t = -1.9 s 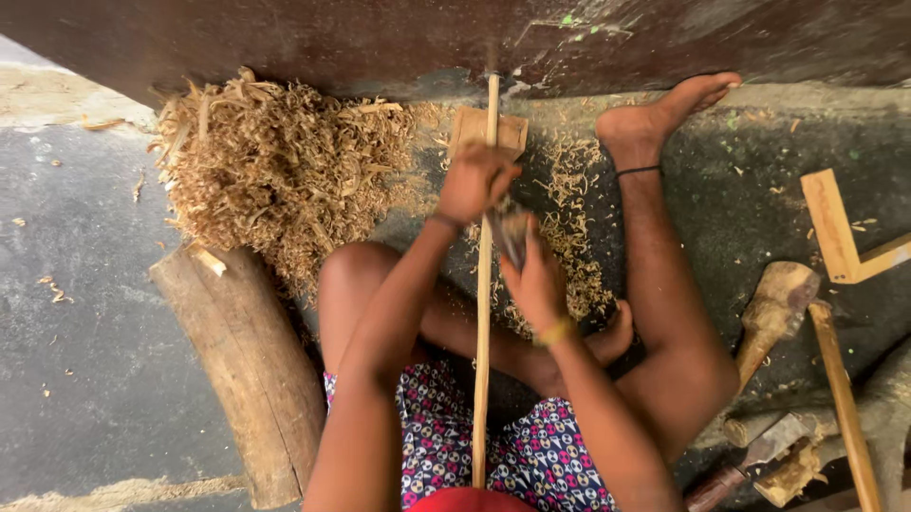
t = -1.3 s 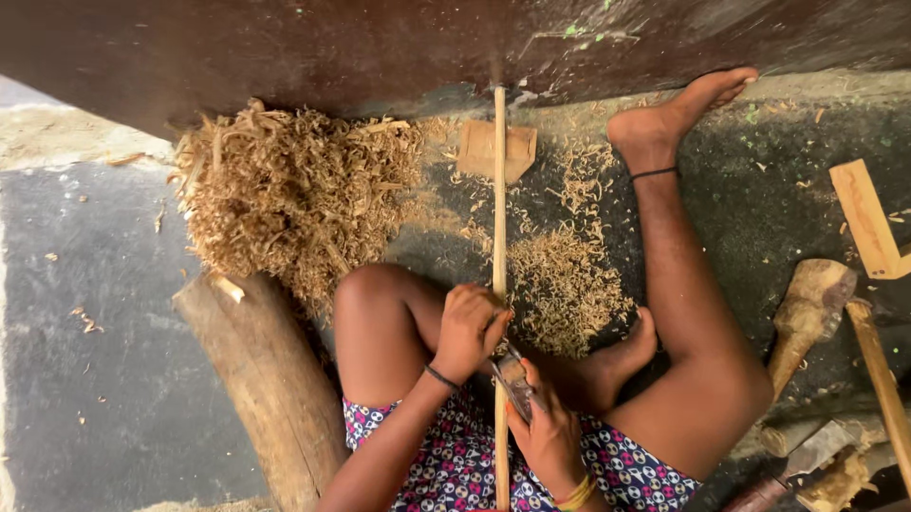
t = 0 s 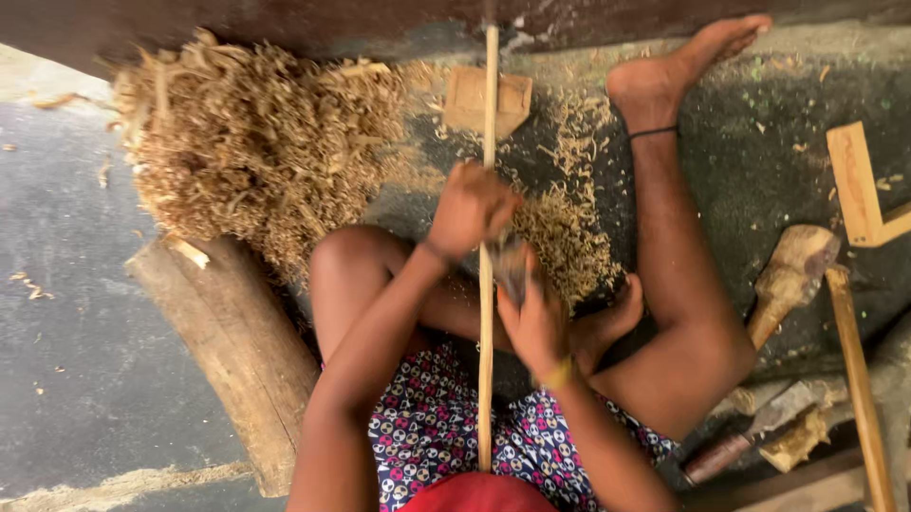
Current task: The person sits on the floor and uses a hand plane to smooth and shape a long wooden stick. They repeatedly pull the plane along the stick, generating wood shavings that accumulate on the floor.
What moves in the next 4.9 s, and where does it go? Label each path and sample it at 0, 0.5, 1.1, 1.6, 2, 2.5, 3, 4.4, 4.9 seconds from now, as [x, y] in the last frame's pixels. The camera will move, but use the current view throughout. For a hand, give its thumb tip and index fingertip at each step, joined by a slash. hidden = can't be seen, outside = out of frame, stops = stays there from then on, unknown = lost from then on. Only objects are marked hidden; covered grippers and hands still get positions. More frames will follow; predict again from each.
metal hand plane: [507, 256] [517, 264] [512, 149] [507, 322] [509, 199] [513, 284] [509, 165] [507, 305] [505, 176]
left hand: [509, 205]/[511, 206] [519, 201]/[505, 210] [525, 88]/[520, 95] [521, 263]/[507, 265] [521, 127]/[515, 136] [527, 233]/[520, 232] [531, 105]/[519, 105] [526, 252]/[517, 250] [534, 119]/[525, 110]
right hand: [502, 290]/[532, 246] [504, 294]/[537, 253] [505, 187]/[538, 141] [498, 345]/[530, 303] [506, 229]/[534, 185] [501, 317]/[538, 278] [503, 196]/[527, 159] [495, 336]/[530, 297] [499, 208]/[526, 177]

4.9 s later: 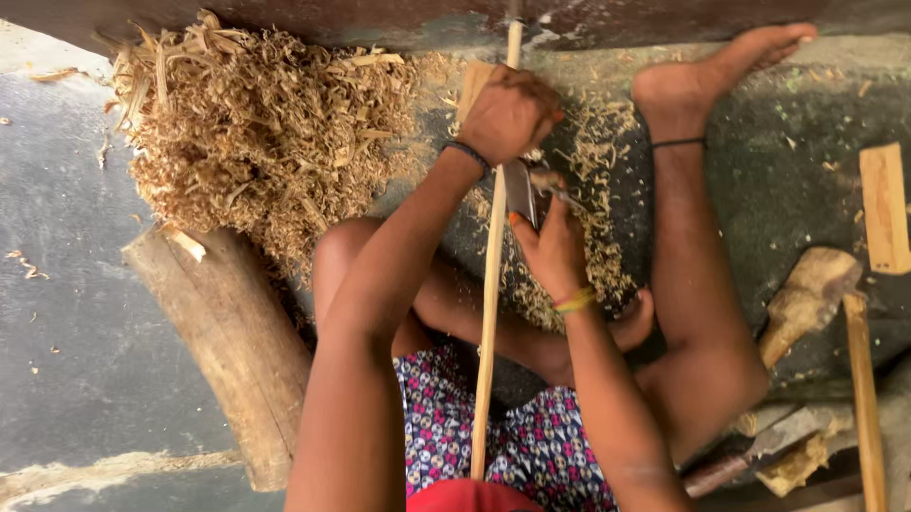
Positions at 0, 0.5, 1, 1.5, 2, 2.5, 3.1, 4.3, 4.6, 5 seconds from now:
metal hand plane: [522, 176] [514, 311] [524, 176] [511, 309] [533, 139] [579, 320] [557, 337] [591, 349] [589, 347] [583, 355]
left hand: [558, 117]/[549, 107] [540, 261]/[529, 258] [554, 115]/[546, 112] [533, 254]/[523, 248] [543, 82]/[541, 63] [480, 243]/[472, 218] [590, 317]/[564, 286] [583, 344]/[581, 306] [578, 341]/[578, 312] [571, 350]/[584, 339]
right hand: [514, 211]/[545, 179] [498, 340]/[533, 306] [513, 211]/[540, 184] [498, 331]/[532, 296] [520, 171]/[544, 140] [593, 366]/[572, 328] [581, 336]/[531, 340] [625, 362]/[551, 371] [626, 365]/[550, 371] [619, 373]/[543, 378]

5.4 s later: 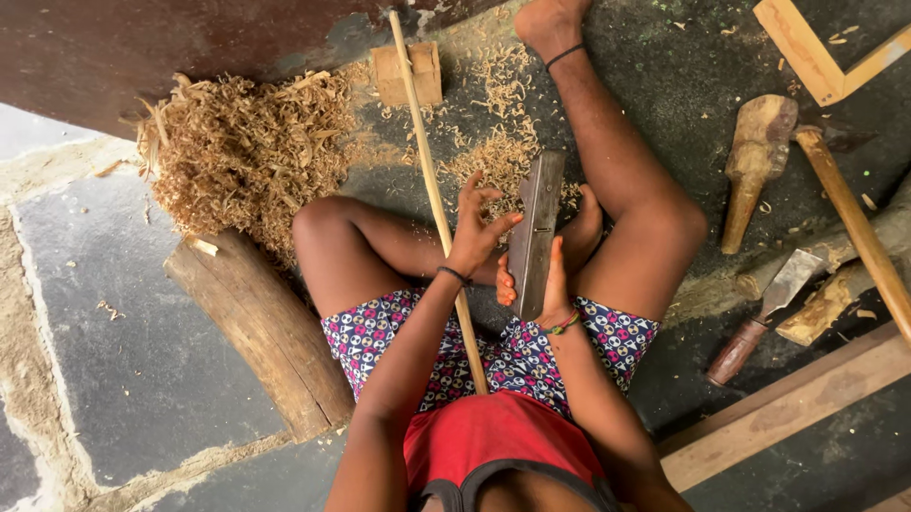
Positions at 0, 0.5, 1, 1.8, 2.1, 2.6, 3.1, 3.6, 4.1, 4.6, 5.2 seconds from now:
metal hand plane: [535, 236] [524, 246] [491, 251] [498, 272] [530, 255] [510, 264] [520, 268] [515, 266] [477, 248] [455, 227] [461, 270]
long thin wooden stick: [436, 203] [436, 203] [436, 203] [436, 203] [436, 203] [450, 221] [451, 223] [446, 219] [443, 211] stops
left hand: [515, 217]/[497, 195] [500, 231]/[502, 238] [496, 231]/[498, 227] [480, 225]/[490, 218] [431, 245]/[408, 225] [458, 253]/[469, 265] [463, 253]/[469, 259] [461, 255]/[454, 267] [448, 236]/[424, 211] [473, 179]/[458, 173] [464, 213]/[458, 216]
right hand: [565, 239]/[504, 264] [550, 248]/[498, 272] [514, 262]/[496, 277] [502, 312]/[498, 281] [525, 289]/[531, 259] [509, 297]/[521, 267] [516, 293]/[522, 268] [513, 294]/[519, 268] [477, 285]/[504, 255] [448, 256]/[468, 223] [453, 295]/[469, 269]

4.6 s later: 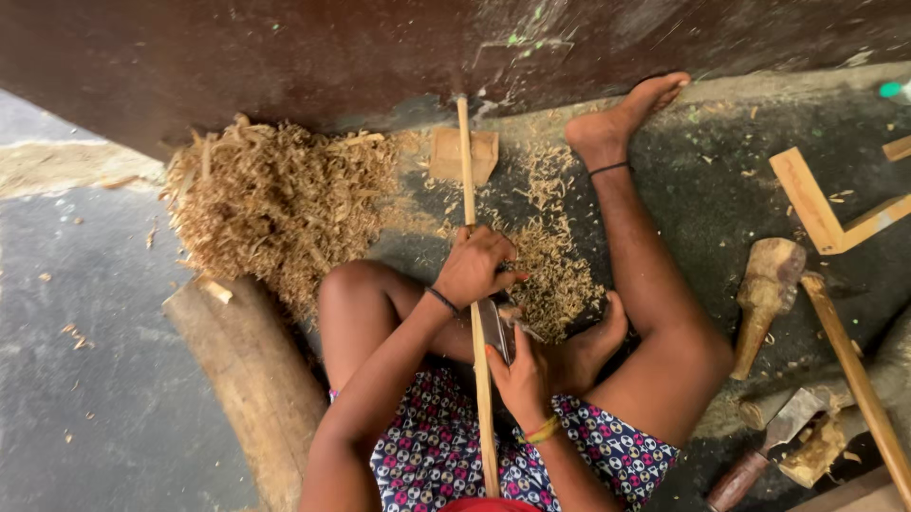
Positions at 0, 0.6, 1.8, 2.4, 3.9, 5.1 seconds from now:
metal hand plane: [497, 316] [499, 364] [498, 306] [494, 344] [490, 236] [503, 278]
left hand: [523, 271]/[507, 262] [512, 305]/[503, 306] [496, 256]/[492, 253] [496, 291]/[491, 291] [506, 181]/[506, 182] [510, 221]/[498, 226]
right hand: [487, 345]/[511, 315] [488, 389]/[507, 363] [490, 329]/[501, 309] [487, 371]/[512, 330] [484, 260]/[501, 239] [497, 306]/[510, 285]

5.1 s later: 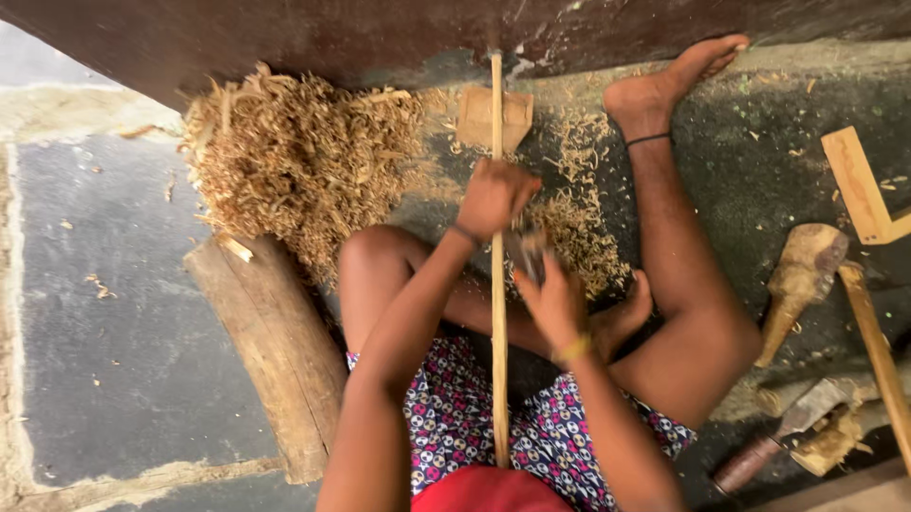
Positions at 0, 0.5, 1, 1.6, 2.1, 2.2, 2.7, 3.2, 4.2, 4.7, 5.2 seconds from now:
metal hand plane: [524, 245] [515, 271] [514, 235] [523, 220] [520, 298] [524, 326] [510, 217] [506, 321] [504, 316] [509, 202] [509, 291]
left hand: [536, 185]/[522, 190] [523, 222]/[516, 224] [519, 176]/[515, 179] [525, 172]/[525, 168] [531, 250]/[526, 248] [535, 275]/[523, 276] [526, 153]/[520, 154] [508, 266]/[498, 269] [498, 265]/[489, 267] [513, 142]/[504, 152] [505, 235]/[494, 239]
right hand: [516, 274]/[531, 253] [511, 293]/[525, 271] [509, 267]/[522, 253] [517, 248]/[534, 223] [507, 320]/[523, 302] [512, 347]/[530, 323] [503, 235]/[519, 217] [501, 346]/[525, 304] [505, 344]/[520, 300] [503, 228]/[524, 212] [501, 312]/[522, 271]

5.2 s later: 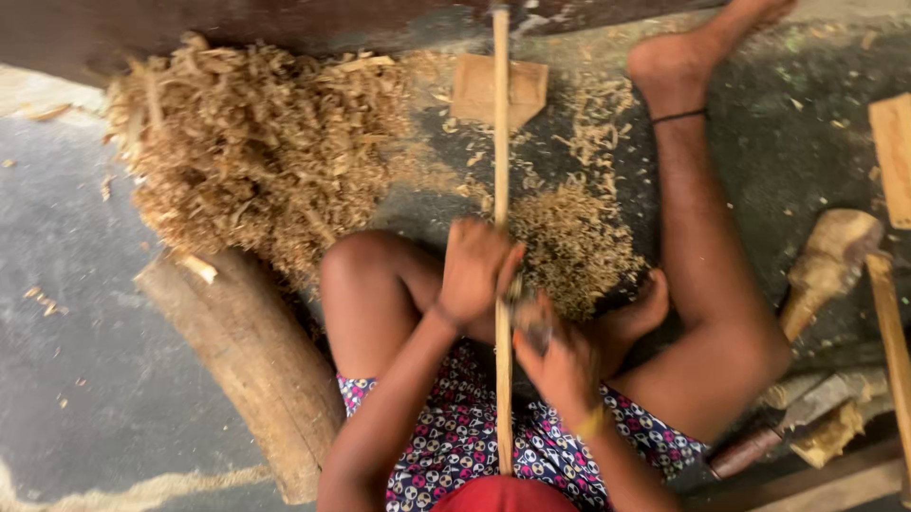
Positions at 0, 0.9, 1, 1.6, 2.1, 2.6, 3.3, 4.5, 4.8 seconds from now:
metal hand plane: [525, 311] [531, 331] [531, 254] [523, 352] [524, 195] [532, 366] [524, 259] [528, 348] [524, 252]
left hand: [521, 248]/[509, 252] [535, 264]/[523, 266] [529, 195]/[522, 193] [531, 293]/[517, 296] [533, 120]/[534, 117] [541, 310]/[526, 314] [538, 197]/[530, 192] [544, 293]/[528, 293] [529, 197]/[521, 194]
right hand: [516, 332]/[540, 288] [520, 343]/[546, 304] [523, 287]/[545, 248] [515, 376]/[541, 334] [519, 224]/[541, 188] [522, 384]/[553, 347] [514, 289]/[528, 270] [510, 372]/[525, 354] [517, 278]/[528, 263]

